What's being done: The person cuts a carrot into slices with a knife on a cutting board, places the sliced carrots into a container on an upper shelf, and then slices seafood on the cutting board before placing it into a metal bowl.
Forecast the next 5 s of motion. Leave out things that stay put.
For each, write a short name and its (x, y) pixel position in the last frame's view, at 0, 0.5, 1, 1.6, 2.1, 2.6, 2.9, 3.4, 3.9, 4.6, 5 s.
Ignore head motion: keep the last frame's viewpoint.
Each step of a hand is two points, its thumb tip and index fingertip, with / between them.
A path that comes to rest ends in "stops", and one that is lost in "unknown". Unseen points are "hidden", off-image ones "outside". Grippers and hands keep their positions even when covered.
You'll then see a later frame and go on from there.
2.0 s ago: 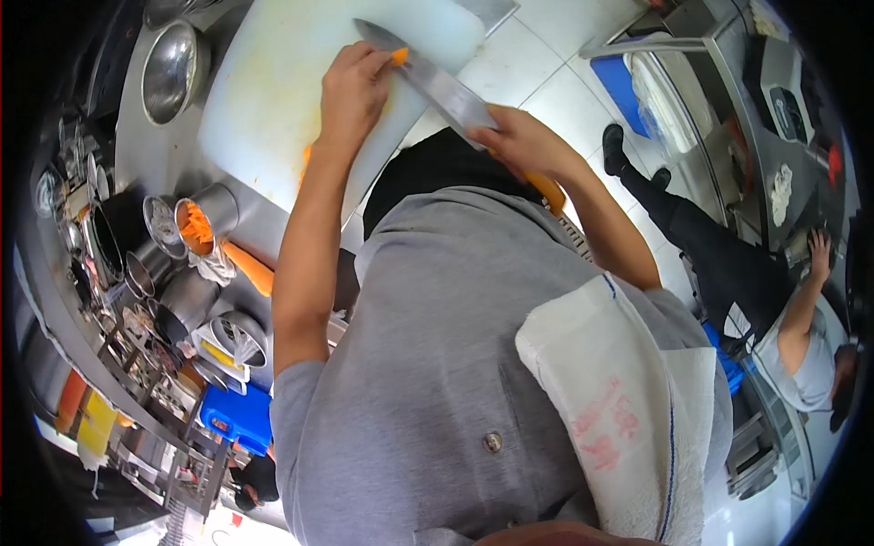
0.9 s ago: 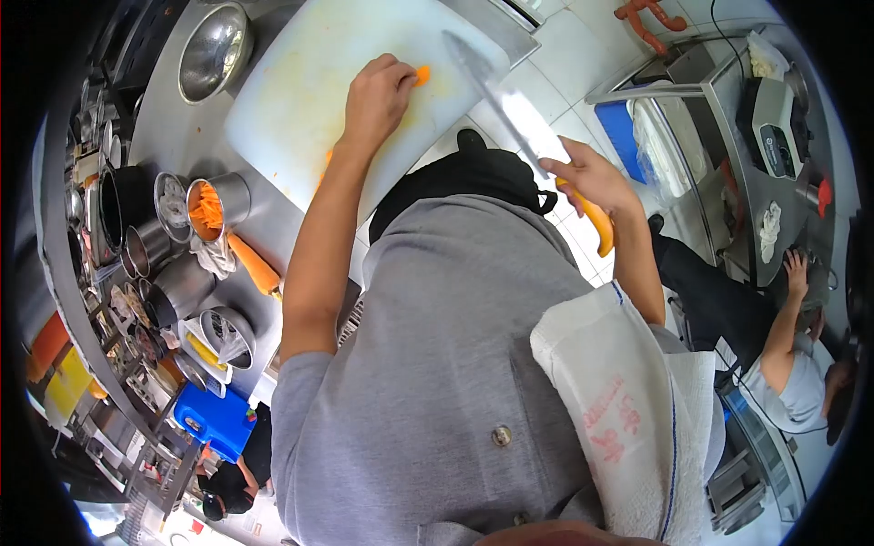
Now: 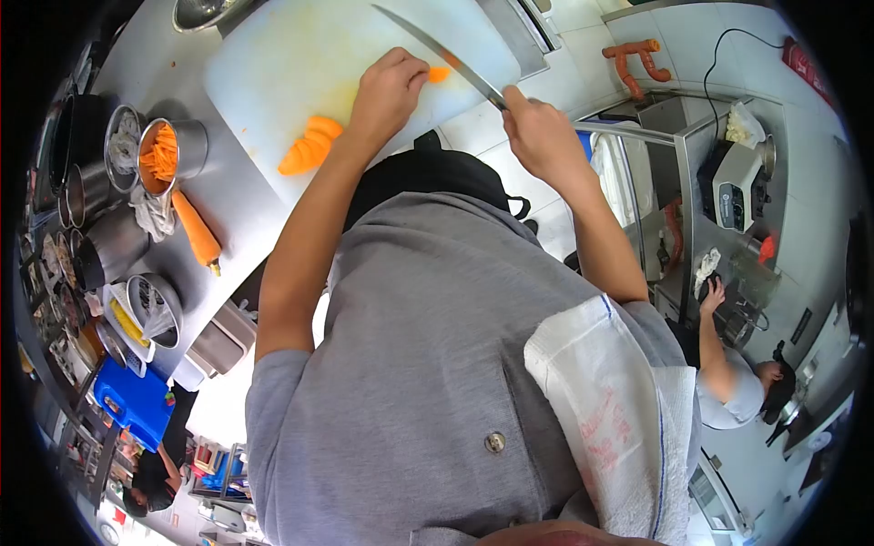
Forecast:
chef's knife with orange handle: (478, 83) (454, 76) (447, 74) (445, 73) (443, 74) (441, 76) (454, 83) (449, 109) (474, 116) (252, 121) (170, 158)
small bunch of carrot pieces: (437, 74) (436, 74) (436, 76) (435, 78) (435, 75) (446, 67) (435, 71) (435, 71) (440, 76) (204, 106) (145, 176)
left hand: (422, 74)/(428, 65) (424, 68)/(427, 66) (424, 70)/(427, 66) (422, 74)/(424, 70) (419, 76)/(422, 72) (417, 75)/(419, 70) (375, 34)/(369, 15) (432, 46)/(442, 4) (429, 86)/(438, 61) (211, 113)/(196, 98) (145, 183)/(131, 167)
right hand: (506, 116)/(512, 105) (493, 101)/(493, 91) (486, 96)/(486, 89) (476, 96)/(479, 91) (467, 100)/(476, 93) (460, 93)/(472, 87) (468, 110)/(479, 98) (476, 135)/(486, 122) (475, 134)/(475, 130) (256, 128)/(267, 126) (174, 168)/(182, 148)

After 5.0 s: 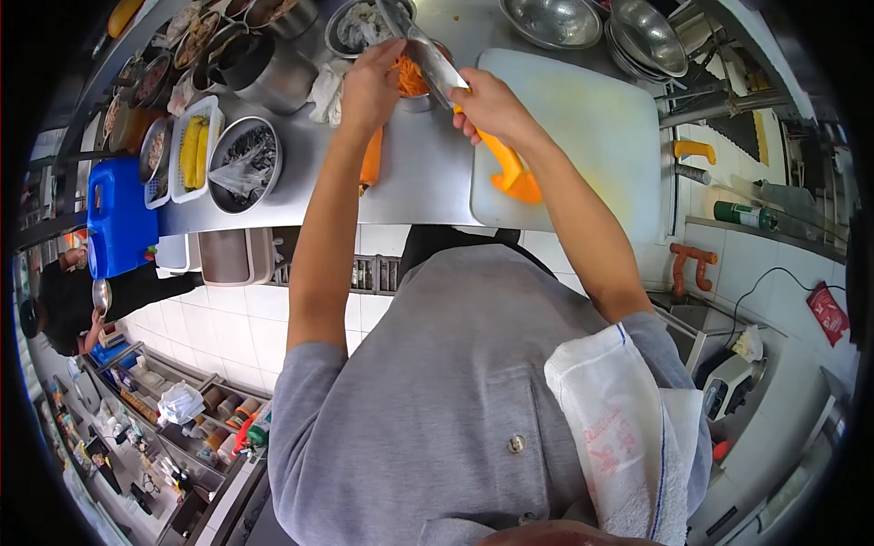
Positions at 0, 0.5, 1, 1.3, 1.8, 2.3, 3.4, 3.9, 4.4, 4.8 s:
chef's knife with orange handle: (445, 82) (546, 123) (566, 190) (551, 209) (541, 184) (539, 195) (539, 200) (536, 200) (530, 201) (528, 197)
left hand: (397, 70)/(404, 46) (431, 101)/(436, 86) (519, 195)/(523, 170) (516, 200)/(521, 171) (521, 193)/(525, 183) (510, 185)/(524, 180) (516, 191)/(524, 180) (514, 194)/(520, 184) (508, 187)/(512, 181) (508, 186)/(507, 182)
right hand: (450, 94)/(451, 87) (546, 138)/(549, 138) (575, 227)/(581, 218) (562, 248)/(569, 241) (555, 215)/(558, 205) (553, 233)/(561, 226) (550, 233)/(556, 228) (541, 231)/(549, 224) stops

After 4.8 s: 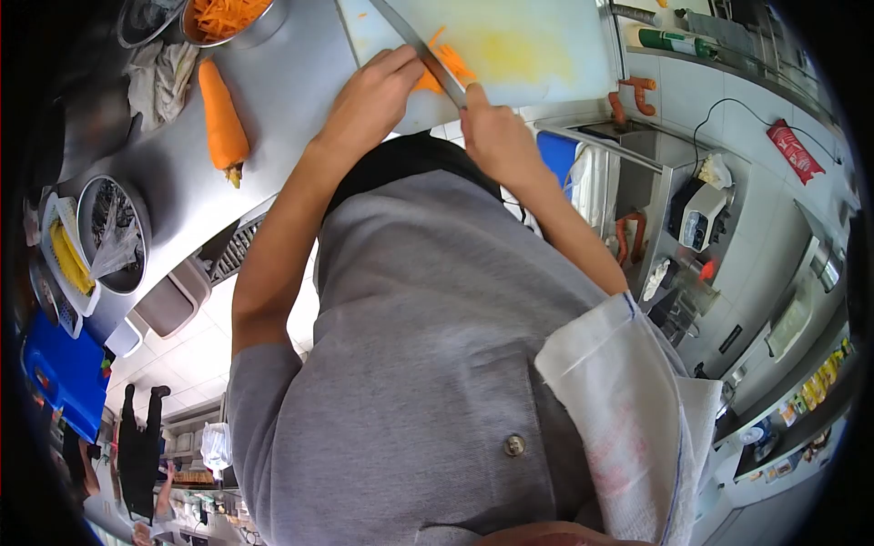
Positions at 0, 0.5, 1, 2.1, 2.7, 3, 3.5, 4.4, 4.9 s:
chef's knife with orange handle: (447, 82) (442, 83) (441, 87) (423, 85) (411, 82) (412, 83) (461, 95) (511, 111) (527, 99)
stack of carrot slices: (441, 70) (442, 64) (446, 64) (443, 68) (447, 67) (449, 66) (449, 66) (449, 66) (463, 77)
left hand: (417, 79)/(414, 74) (405, 83)/(415, 77) (410, 83)/(414, 75) (403, 82)/(403, 77) (396, 86)/(401, 81) (389, 86)/(397, 81) (424, 29)/outside (400, 32)/(395, 11) (472, 62)/(460, 48)
right hand: (470, 117)/(478, 109) (464, 120)/(472, 105) (466, 127)/(472, 113) (440, 122)/(453, 111) (430, 121)/(437, 112) (425, 119)/(436, 110) (474, 123)/(495, 106) (515, 130)/(515, 131) (536, 119)/(534, 122)

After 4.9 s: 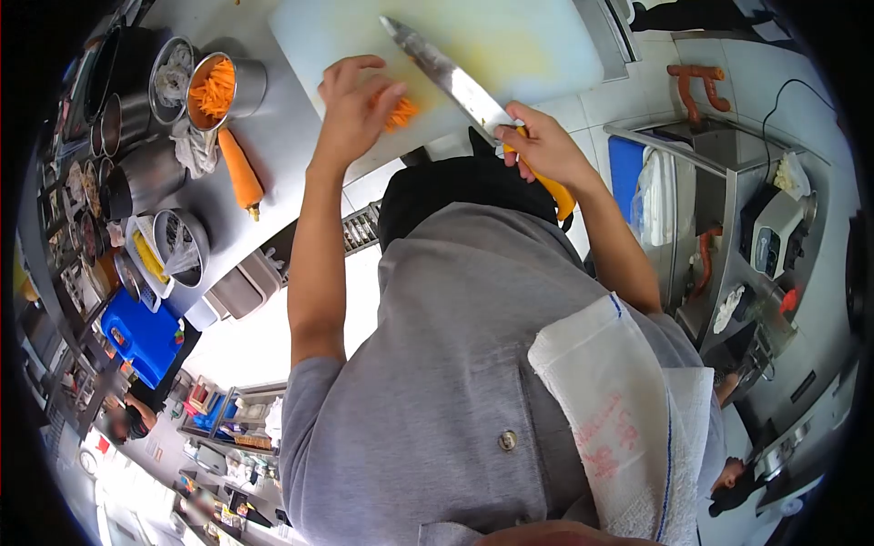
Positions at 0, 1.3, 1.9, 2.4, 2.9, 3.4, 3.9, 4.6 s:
chef's knife with orange handle: (485, 112) (247, 134) (258, 60) (388, 5) stops
stack of carrot slices: (396, 111) (197, 90) hidden hidden hidden hidden hidden hidden
steel container of carrot strips: (224, 90) (224, 90) (224, 90) (221, 85) (133, 117) hidden hidden hidden
left hand: (402, 94)/(392, 82) (187, 84)/(176, 72) (183, 92)/(162, 87) (192, 110)/(201, 120) (74, 217)/(109, 209) unknown
right hand: (497, 131)/(501, 135) (245, 136)/(256, 131) (287, 84)/(284, 62) (392, 30)/(386, 2) (210, 227)/(138, 77) unknown

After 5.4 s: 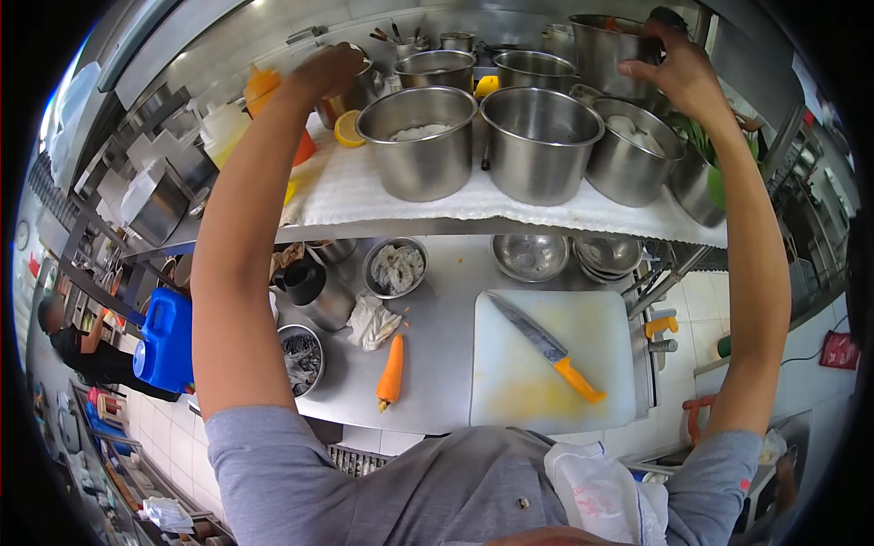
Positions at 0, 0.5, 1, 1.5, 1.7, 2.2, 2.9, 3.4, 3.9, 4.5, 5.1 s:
steel container of carrot strips: (613, 55) (610, 56) (617, 58) (616, 60) (614, 59) (572, 67) (627, 33) (660, 48) (593, 52) (577, 82) (575, 82)
crumpled off-white cloth: hidden hidden hidden hidden hidden hidden (588, 96) (590, 67) (545, 46) (332, 173) (459, 320)
small steel pot: (436, 70) (444, 69) (420, 69) stops
steel pot with dark contents: (534, 70) (534, 70) (534, 70) (545, 70) (538, 70) (511, 67) (519, 69) stops
left hand: (338, 78)/(349, 73) (412, 79)/(409, 75) (394, 74)/(394, 68) (503, 78)/(513, 70) (499, 73)/(504, 70) (477, 69)/(474, 67) (565, 77)/(570, 61) (579, 45)/(597, 38) (498, 19)/outside (234, 166)/(145, 96) (453, 320)/(451, 299)
right hand: (627, 64)/(645, 32) (627, 70)/(641, 41) (632, 71)/(644, 40) (628, 70)/(640, 40) (626, 70)/(642, 43) (576, 83)/(601, 55) (638, 27)/(661, 36) (670, 39)/(691, 44) (589, 46)/(615, 41) (572, 69)/(574, 63) (569, 68)/(578, 56)

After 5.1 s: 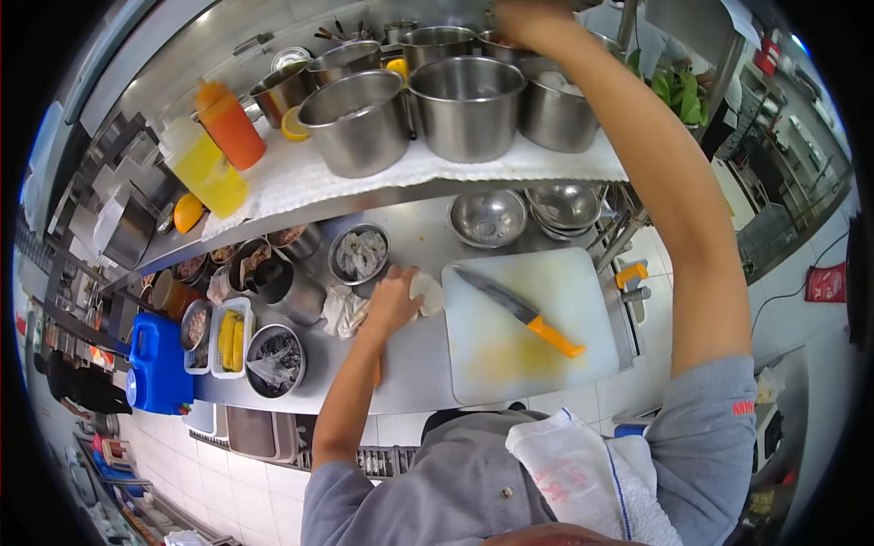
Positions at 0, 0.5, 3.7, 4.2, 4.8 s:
left hand: (418, 293)/(413, 272) (311, 138)/(294, 117) unknown
right hand: (495, 35)/(504, 23) (423, 86)/(419, 84) unknown

